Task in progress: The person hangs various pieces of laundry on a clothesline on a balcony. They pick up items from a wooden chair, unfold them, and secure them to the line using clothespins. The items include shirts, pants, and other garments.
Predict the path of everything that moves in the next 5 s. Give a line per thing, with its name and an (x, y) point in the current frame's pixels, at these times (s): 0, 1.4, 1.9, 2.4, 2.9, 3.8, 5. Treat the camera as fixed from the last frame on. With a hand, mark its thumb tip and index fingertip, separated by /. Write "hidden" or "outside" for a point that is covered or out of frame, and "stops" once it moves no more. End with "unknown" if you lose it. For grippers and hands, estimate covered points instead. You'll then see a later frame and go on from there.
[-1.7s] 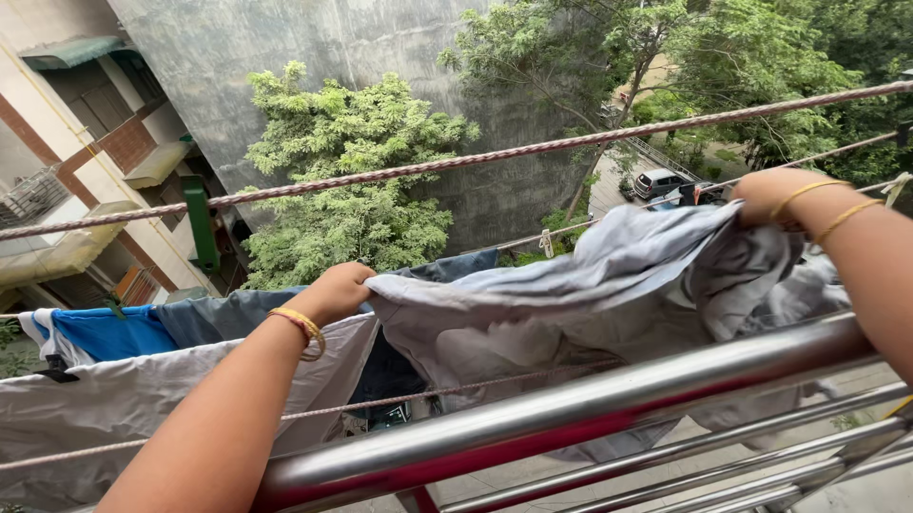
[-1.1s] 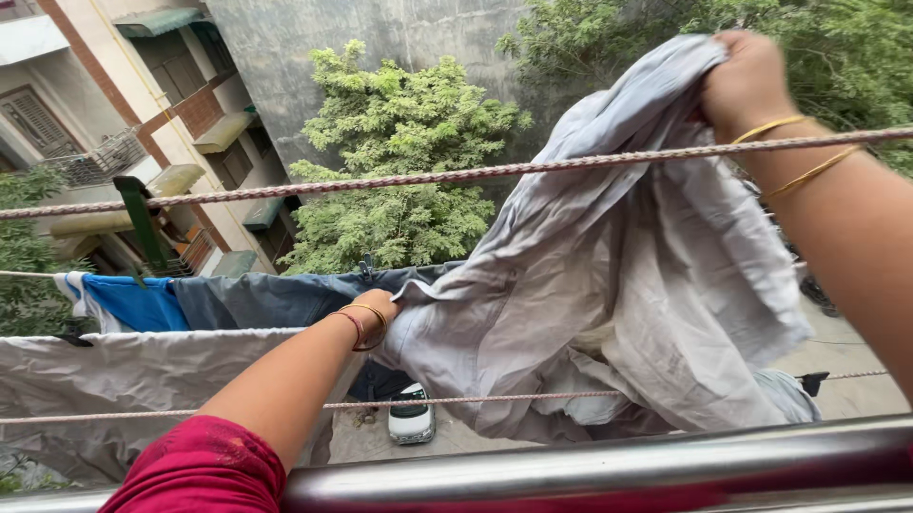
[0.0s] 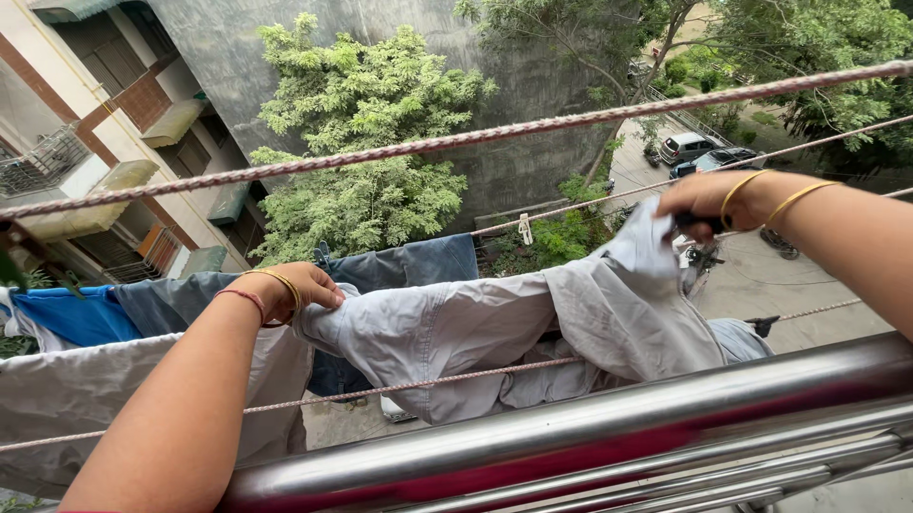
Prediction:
light grey shirt: (521, 325) (517, 321) (506, 312) (550, 316) (552, 354) (537, 357) (584, 351)
black clothespin: (690, 222) hidden hidden (861, 147) (743, 193) (566, 263) (550, 299)
left hand: (341, 303)/(345, 303) (320, 292)/(319, 286) (299, 270)/(294, 263) (308, 303)/(306, 301) (313, 327)/(312, 327) (302, 336)/(307, 333) (479, 268)/(481, 243)
right hand: (657, 215)/(672, 225) (678, 194)/(685, 204) (636, 265)/(679, 273) (841, 132)/(837, 146) (750, 154)/(755, 159) (567, 272)/(562, 255) (641, 285)/(627, 240)

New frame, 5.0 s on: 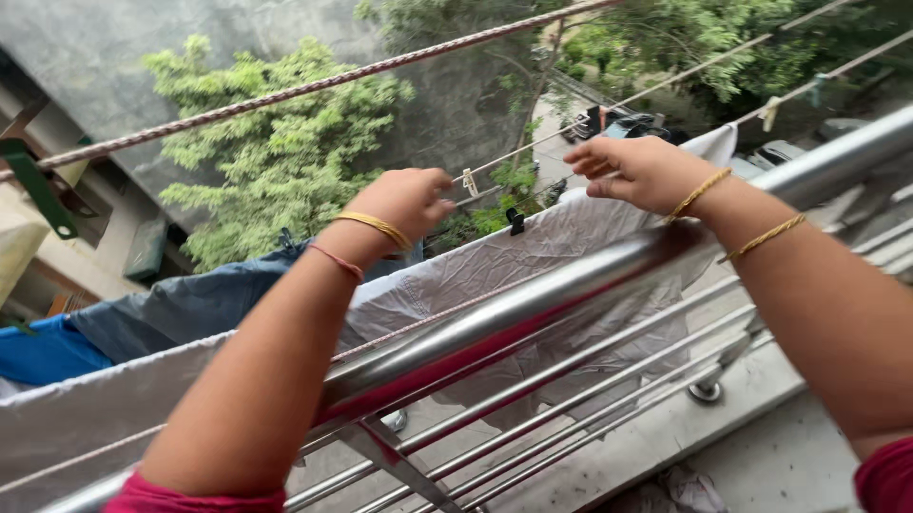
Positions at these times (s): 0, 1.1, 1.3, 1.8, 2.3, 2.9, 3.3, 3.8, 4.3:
left hand: (449, 206)/(445, 186) outside outside outside outside (647, 507)/(650, 507) outside outside outside
right hand: (586, 188)/(568, 154) outside outside outside outside outside outside outside/(650, 512) outside/(709, 505)

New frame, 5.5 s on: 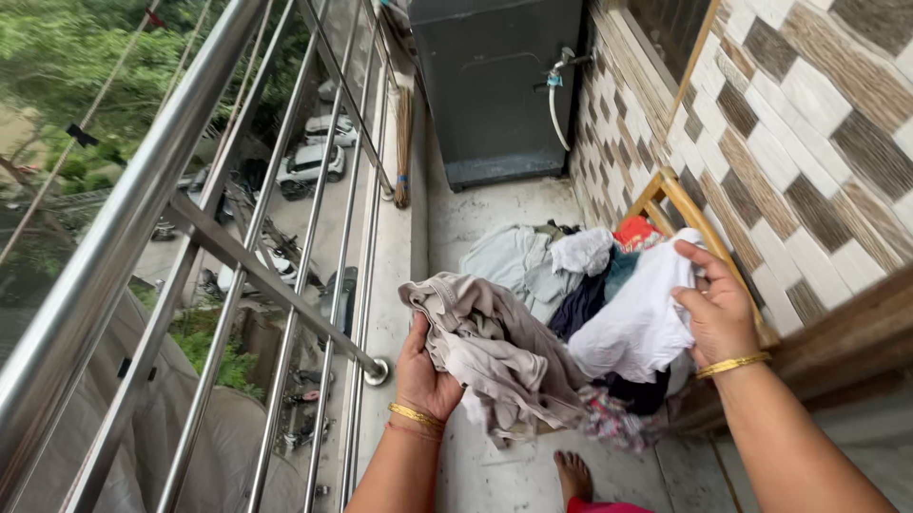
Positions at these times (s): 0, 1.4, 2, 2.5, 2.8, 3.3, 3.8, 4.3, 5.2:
beige garment: (492, 349) (418, 386) outside outside outside outside outside outside (78, 450)
white garment with pink print: (642, 313) (639, 276) (639, 276) hidden hidden hidden hidden hidden hidden
left hand: (418, 305)/(457, 287) (236, 465)/(245, 456) outside/(292, 506) outside outside outside outside outside outside
right hand: (672, 294)/(679, 249) (470, 305)/(457, 299) (269, 503)/(220, 500) outside outside (76, 435)/(21, 427) outside outside (6, 371)/outside

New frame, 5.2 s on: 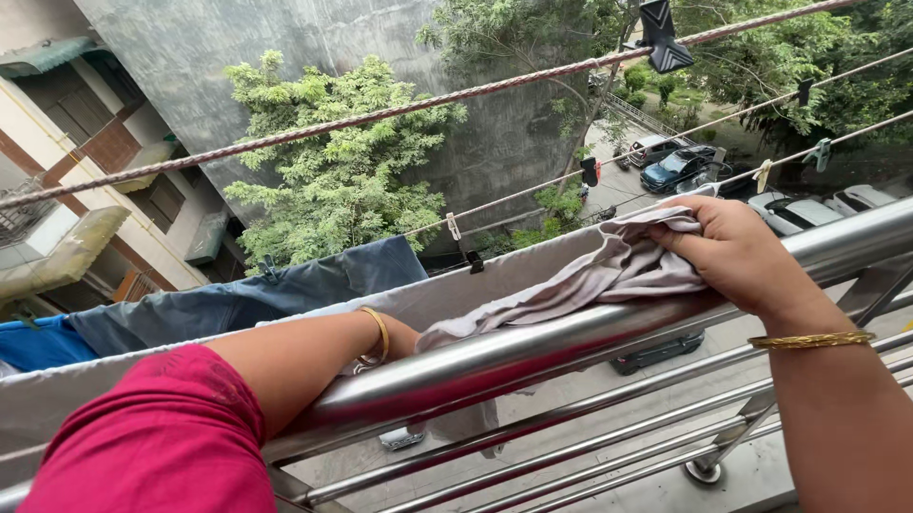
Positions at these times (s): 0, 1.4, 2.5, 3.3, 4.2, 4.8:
beige garment: (571, 285) (510, 318) (441, 306) (463, 300) (441, 321) (398, 350)
green clothespin: (2, 217) (2, 217) (2, 217) (2, 217) (2, 217) (60, 213)
left hand: (418, 375)/(426, 365) (351, 404)/(352, 351) (312, 269)/(308, 269) (318, 323)/(322, 330) (316, 309)/(309, 316) (331, 295)/(325, 297)
right hand: (652, 234)/(641, 227) (560, 239)/(555, 243) (568, 236)/(572, 242) (575, 191)/(574, 200) (399, 253)/(390, 245) (96, 234)/(98, 224)

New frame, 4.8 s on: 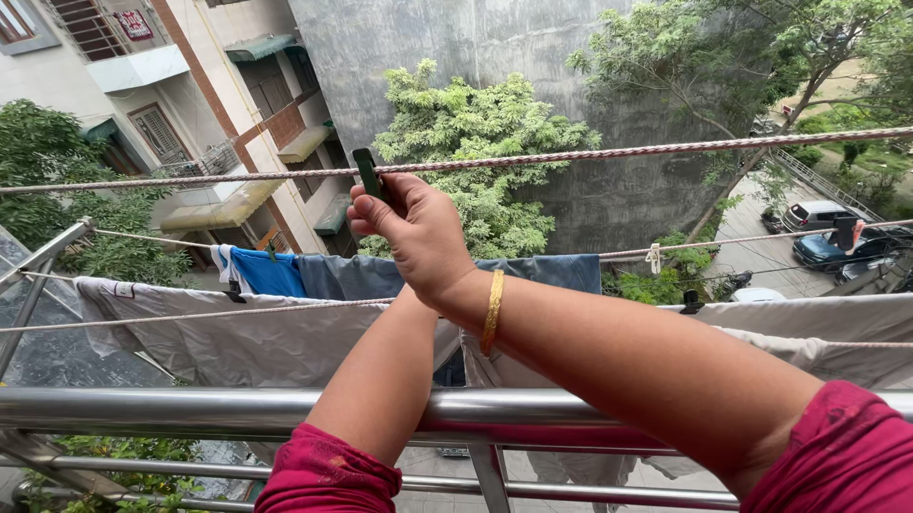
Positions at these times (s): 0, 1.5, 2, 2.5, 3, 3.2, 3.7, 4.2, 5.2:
beige garment: (549, 373) (640, 419) stops
green clothespin: (369, 178) (666, 406) stops
left hand: (479, 298)/(471, 298) (536, 299)/(539, 272) outside outside outside outside outside outside outside
right hand: (354, 200)/(350, 191) (647, 312)/(624, 276) outside outside outside outside outside outside outside

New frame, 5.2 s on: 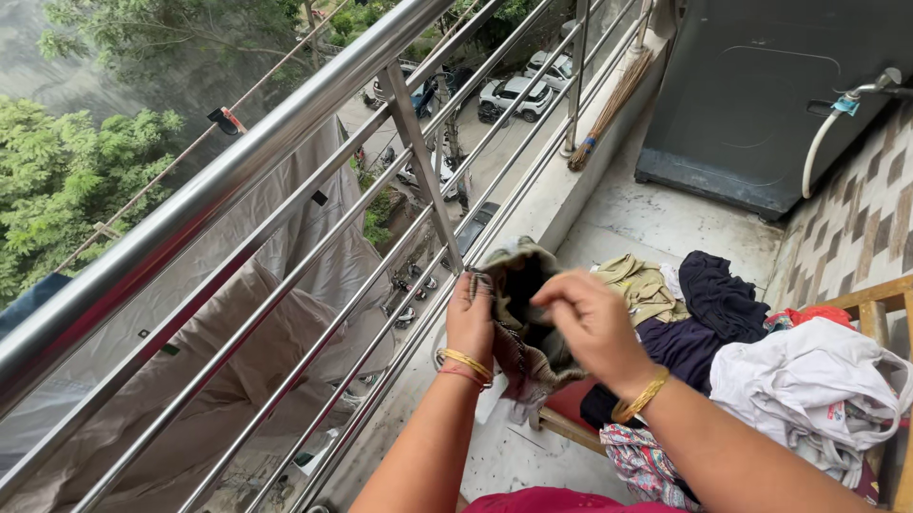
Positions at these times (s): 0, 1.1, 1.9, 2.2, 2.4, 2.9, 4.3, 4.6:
grey shorts with olive waistband: (521, 321) (464, 412) (476, 416) (471, 416) (469, 404) (513, 303) (430, 314) (417, 311)
small white patterned cloth: (756, 289) (756, 289) (514, 375) (487, 352) (514, 336) (715, 336) (633, 395) (633, 395)
left hand: (486, 275)/(495, 271) (437, 396)/(434, 392) (443, 421)/(438, 416) (433, 407)/(432, 405) (437, 381)/(443, 377) (456, 294)/(473, 280) (376, 334)/(359, 306) (348, 296)/(336, 271)
right hand: (565, 308)/(555, 298) (504, 437)/(499, 426) (502, 413)/(506, 399) (501, 377)/(501, 367) (541, 359)/(544, 342) (671, 350)/(694, 332) (511, 241)/(531, 217) (476, 197)/(466, 166)

